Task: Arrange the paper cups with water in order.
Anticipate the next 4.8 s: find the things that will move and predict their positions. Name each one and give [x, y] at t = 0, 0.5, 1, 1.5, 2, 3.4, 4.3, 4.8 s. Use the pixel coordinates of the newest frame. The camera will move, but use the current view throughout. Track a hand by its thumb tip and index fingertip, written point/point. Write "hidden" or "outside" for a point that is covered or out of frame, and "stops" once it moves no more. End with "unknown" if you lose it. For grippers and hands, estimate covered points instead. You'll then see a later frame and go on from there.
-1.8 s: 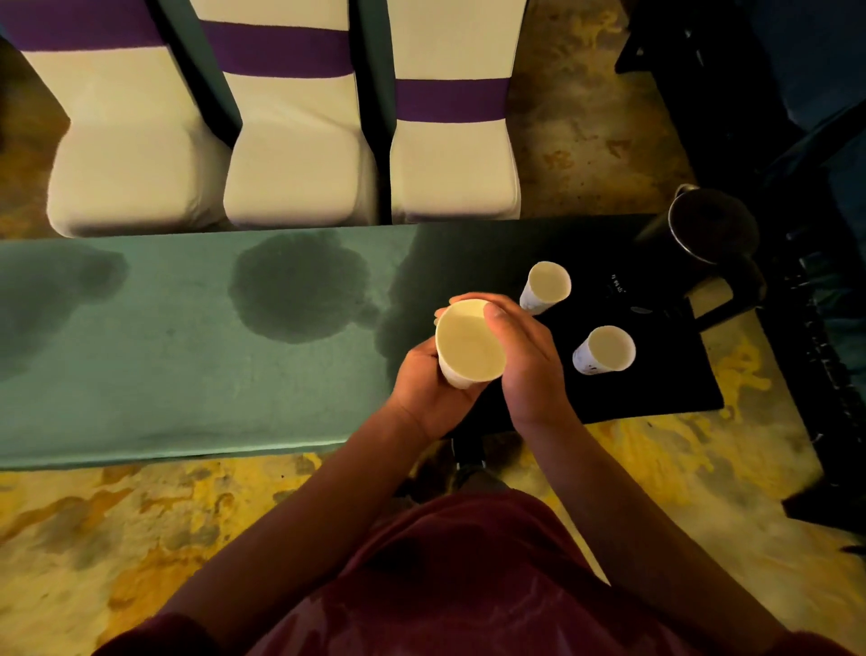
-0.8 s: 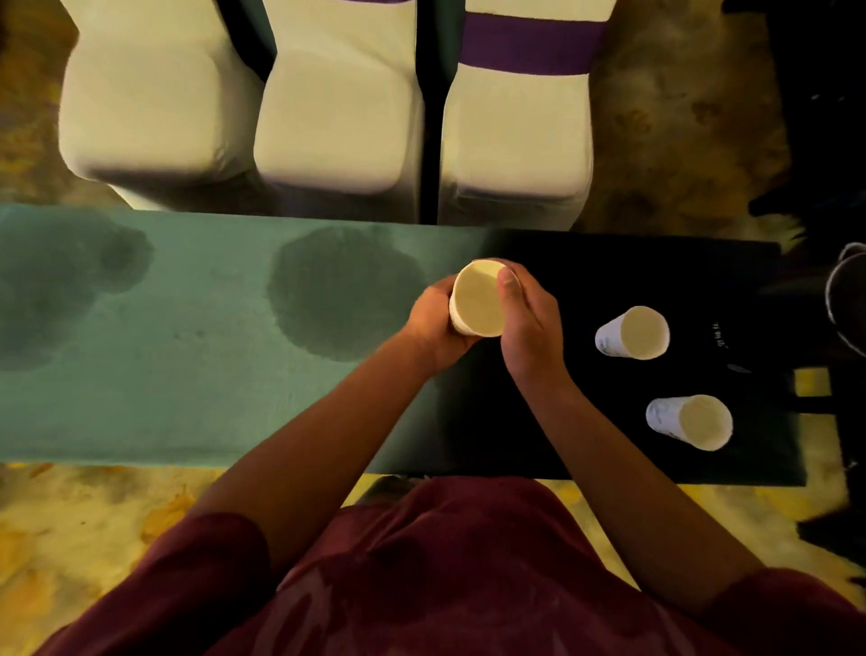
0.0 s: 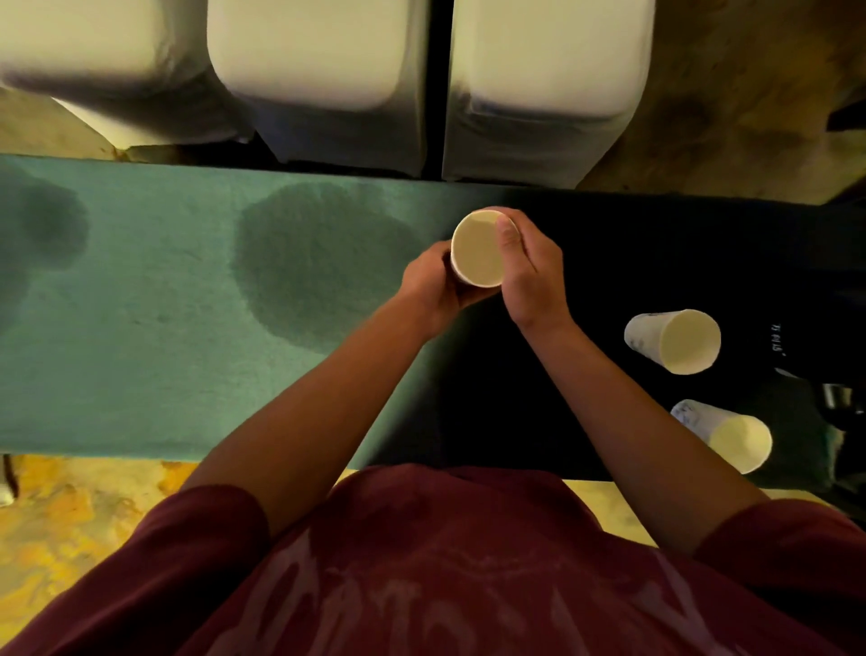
white paper cup: [725, 436] [725, 436] [725, 436] [725, 436] [725, 436] [720, 436] [743, 471] [656, 574]
left hand: [468, 245]/[474, 245] [454, 263]/[481, 270] [459, 284]/[486, 292] [457, 296]/[484, 303] [455, 356]/[483, 363] [655, 412]/[660, 410] [735, 447]/[731, 434] [630, 516]/[659, 535]
right hand: [503, 223]/[481, 223] [518, 219]/[497, 215] [515, 222]/[496, 216] [529, 219]/[514, 213] [578, 302]/[566, 280] [761, 432]/[741, 402] [821, 489]/[771, 453] [729, 592]/[683, 563]

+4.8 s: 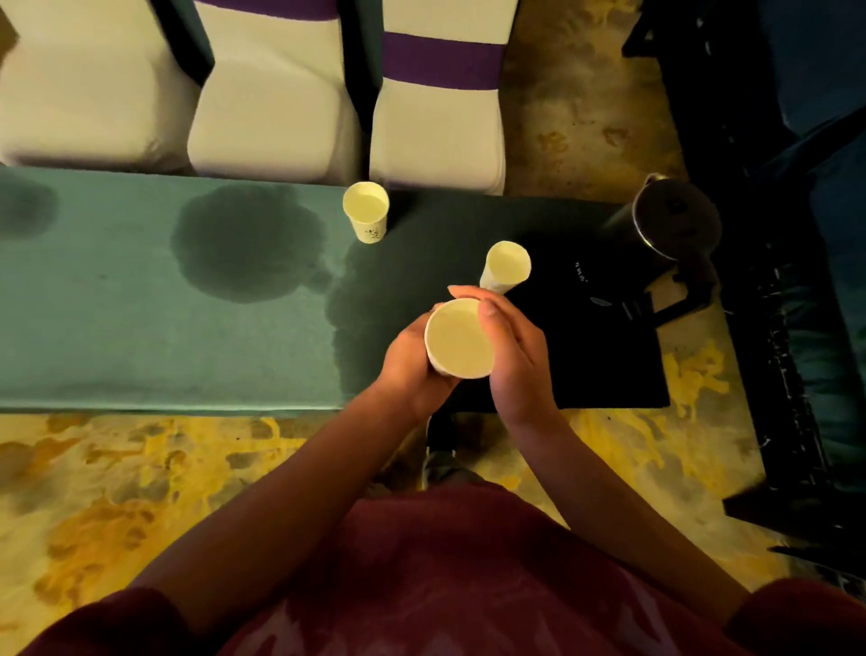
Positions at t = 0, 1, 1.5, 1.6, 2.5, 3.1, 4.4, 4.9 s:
white paper cup: [460, 339] [229, 248] [201, 208] [195, 207] [180, 196] [185, 190] [189, 198] [189, 198]
left hand: [447, 317]/[463, 318] [224, 238]/[232, 229] [205, 194]/[214, 191] [198, 194]/[212, 197] [165, 205]/[187, 212] [156, 230]/[185, 242] [232, 260]/[259, 271] [289, 269]/[314, 284]
right hand: [487, 307]/[456, 293] [229, 202]/[197, 208] [206, 167]/[182, 166] [195, 165]/[175, 166] [176, 159]/[170, 163] [194, 164]/[191, 166] [311, 212]/[309, 208] [389, 282]/[378, 277]

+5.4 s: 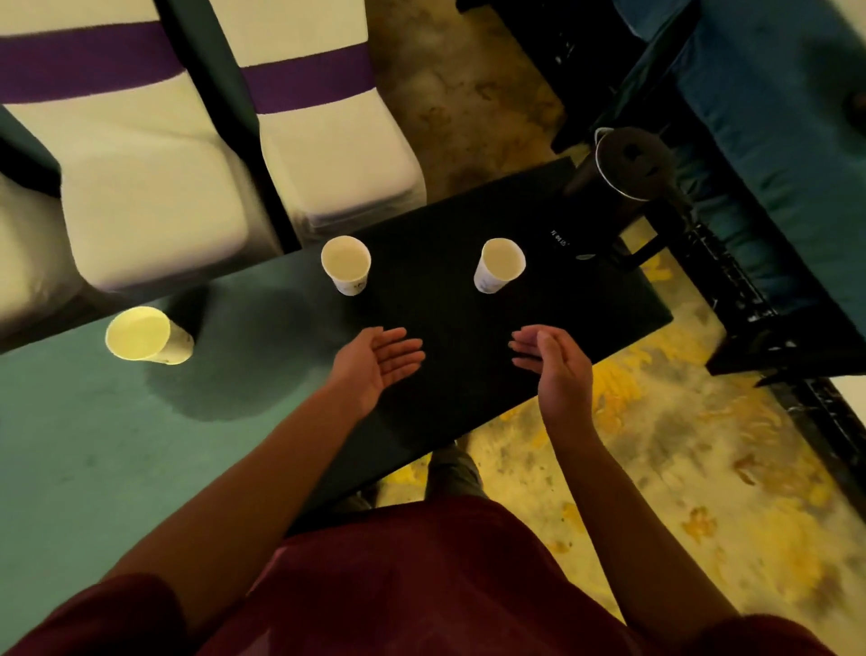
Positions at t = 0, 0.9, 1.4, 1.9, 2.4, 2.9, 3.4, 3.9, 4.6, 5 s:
white paper cup: [499, 265] [499, 265] [495, 261] [508, 255] [446, 298] [290, 494] [49, 618] outside outside outside
left hand: [382, 333]/[406, 336] [444, 272]/[458, 277] [460, 271]/[474, 280] [498, 234]/[514, 236] [432, 283]/[448, 279] [244, 491]/[267, 479] [8, 620]/[23, 611] outside outside outside
right hand: [545, 337]/[522, 334] [521, 240]/[513, 236] [518, 234]/[504, 244] [536, 215]/[518, 217] [460, 255]/[427, 262] [271, 504]/[219, 501] outside outside outside outside

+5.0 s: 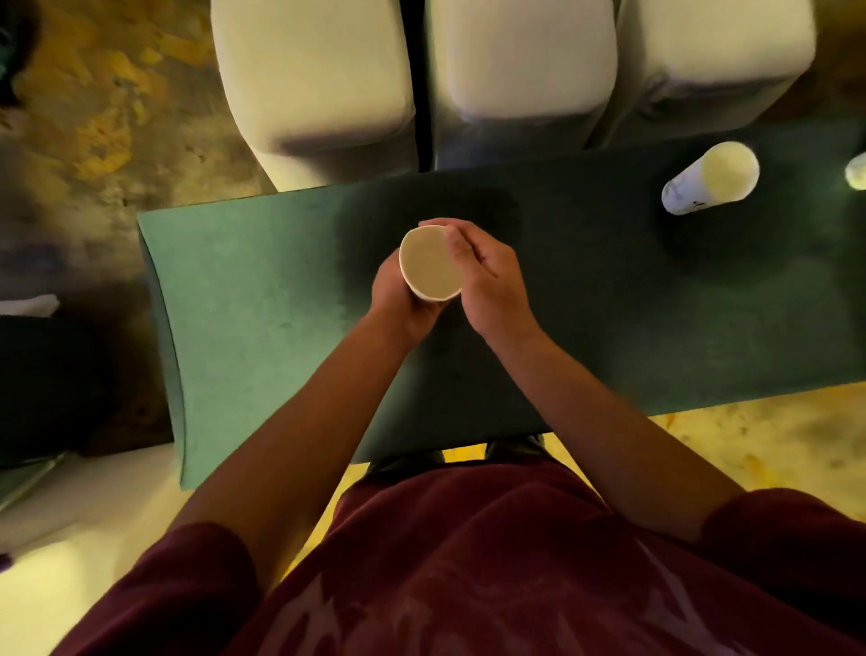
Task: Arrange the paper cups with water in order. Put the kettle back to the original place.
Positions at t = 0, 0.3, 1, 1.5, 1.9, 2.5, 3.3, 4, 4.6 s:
white paper cup: [432, 264] [409, 251] [391, 234] [395, 240] [394, 240] [394, 240] [394, 240] hidden hidden
left hand: [429, 239]/[438, 242] [402, 233]/[413, 234] [380, 294]/[408, 297] [371, 292]/[404, 294] [401, 295]/[433, 301] [534, 279]/[559, 290] outside outside outside
right hand: [453, 233]/[429, 227] [420, 223]/[403, 218] [398, 207]/[386, 206] [404, 213]/[398, 212] [463, 228]/[457, 213] [626, 294]/[610, 271] outside outside outside

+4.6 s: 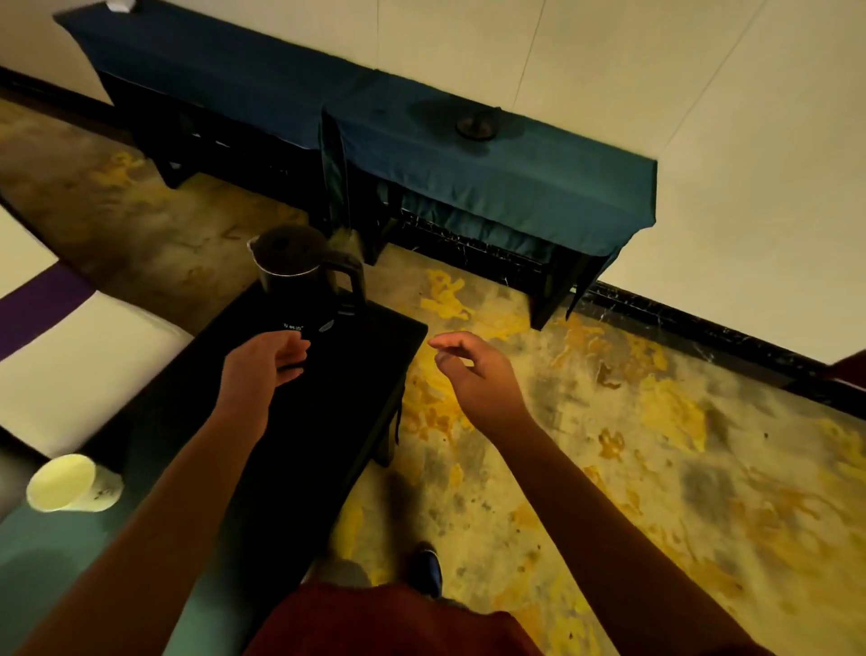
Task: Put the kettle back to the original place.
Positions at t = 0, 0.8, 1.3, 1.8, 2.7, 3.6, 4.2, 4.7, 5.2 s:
black electric kettle: [299, 277] [299, 277] [297, 281] [296, 266] [487, 162] [537, 133] [510, 102] [475, 68] [486, 62]
left hand: [284, 338]/[301, 337] [249, 210]/[263, 207] [275, 219]/[285, 217] [275, 195]/[294, 203] [479, 31]/[497, 48] [535, 24]/[553, 30] [502, 9]/[518, 20] outside/[483, 4] [481, 0]/[495, 14]
right hand: [442, 354]/[432, 343] [346, 280]/[364, 257] [332, 280]/[341, 272] [343, 273]/[341, 262] [571, 151]/[595, 143] [607, 110]/[614, 109] [568, 73]/[568, 70] [518, 43]/[524, 38] [518, 45]/[523, 37]

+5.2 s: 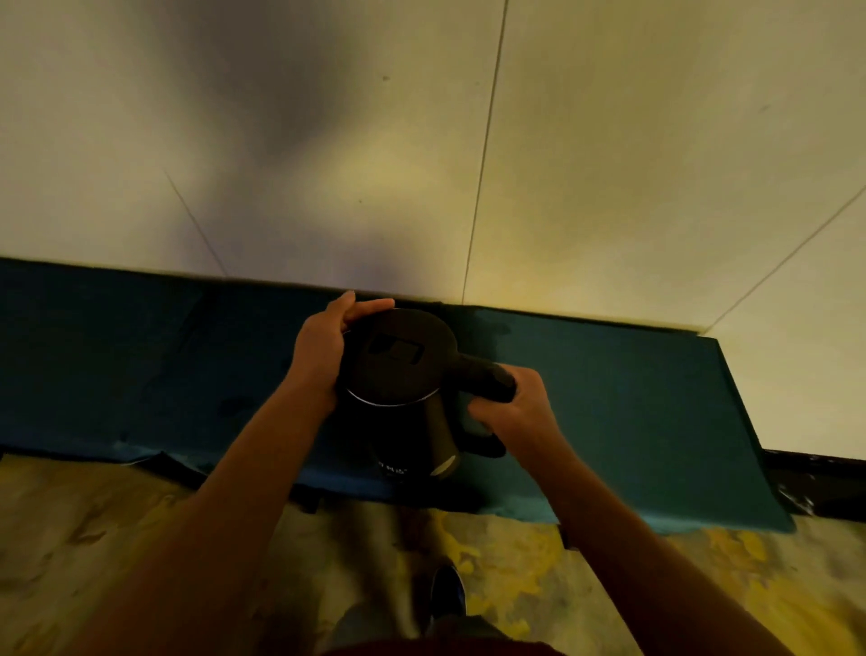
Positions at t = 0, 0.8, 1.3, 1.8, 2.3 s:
black electric kettle: [403, 387] [415, 322] [413, 327] [424, 333] [414, 340]
left hand: [351, 294]/[395, 309] [391, 265]/[417, 269] [385, 273]/[409, 279] [394, 278]/[415, 283] [383, 296]/[397, 296]
right hand: [473, 408]/[484, 406] [460, 350]/[470, 344] [458, 357]/[468, 349] [470, 357]/[480, 348] [468, 360]/[472, 354]

